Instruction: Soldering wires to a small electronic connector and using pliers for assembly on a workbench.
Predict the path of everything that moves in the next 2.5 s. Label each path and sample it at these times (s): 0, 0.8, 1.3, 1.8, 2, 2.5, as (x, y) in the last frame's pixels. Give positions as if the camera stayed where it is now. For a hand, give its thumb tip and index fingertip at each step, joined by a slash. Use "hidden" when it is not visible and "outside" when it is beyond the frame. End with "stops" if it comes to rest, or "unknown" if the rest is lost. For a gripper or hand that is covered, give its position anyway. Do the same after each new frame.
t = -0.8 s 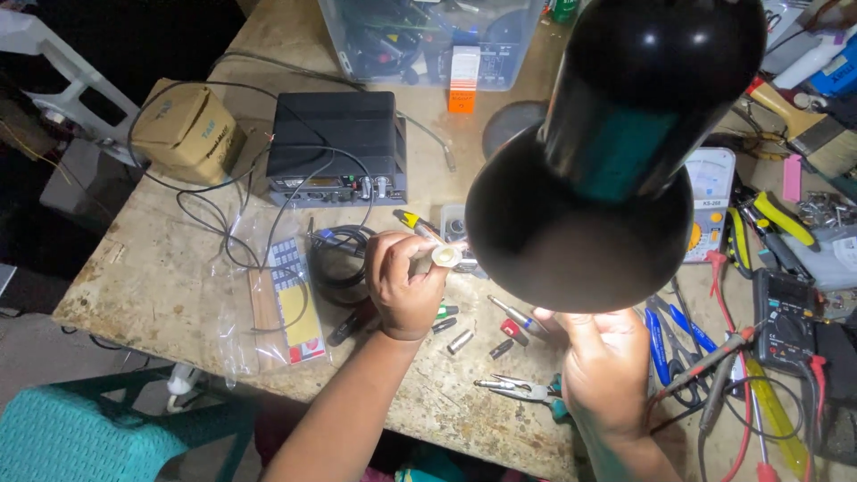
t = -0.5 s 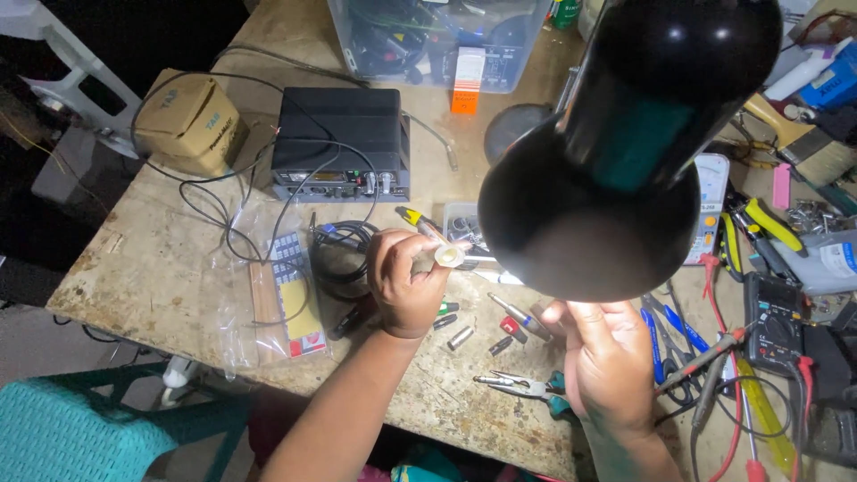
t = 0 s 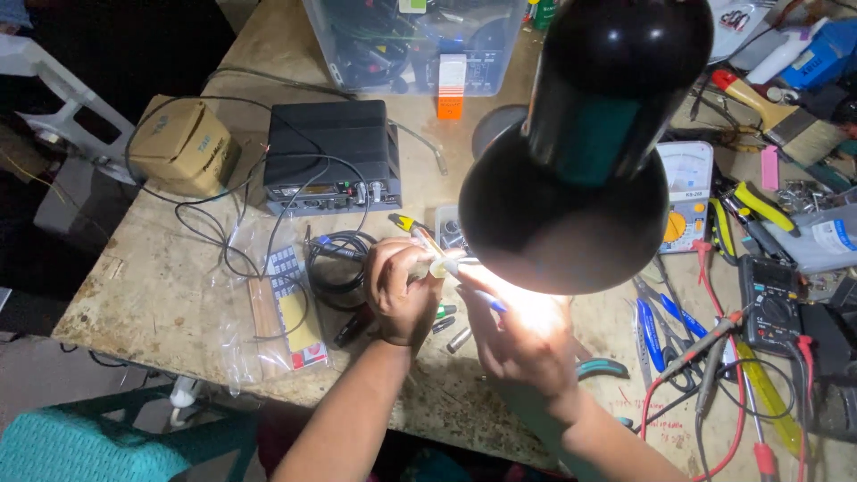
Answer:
white pen-like tool with blue end: (478, 291) (531, 287) (542, 330) (471, 288) stops
left hand: (443, 264)/(428, 255) (436, 238)/(416, 246) (428, 239)/(419, 257) (446, 260)/(431, 254) (448, 267)/(430, 256) (444, 258)/(429, 257)
right hand: (473, 299)/(467, 271) (568, 295)/(553, 292) (532, 335)/(534, 324) (470, 291)/(462, 266) (467, 286)/(457, 262) (460, 281)/(459, 263)

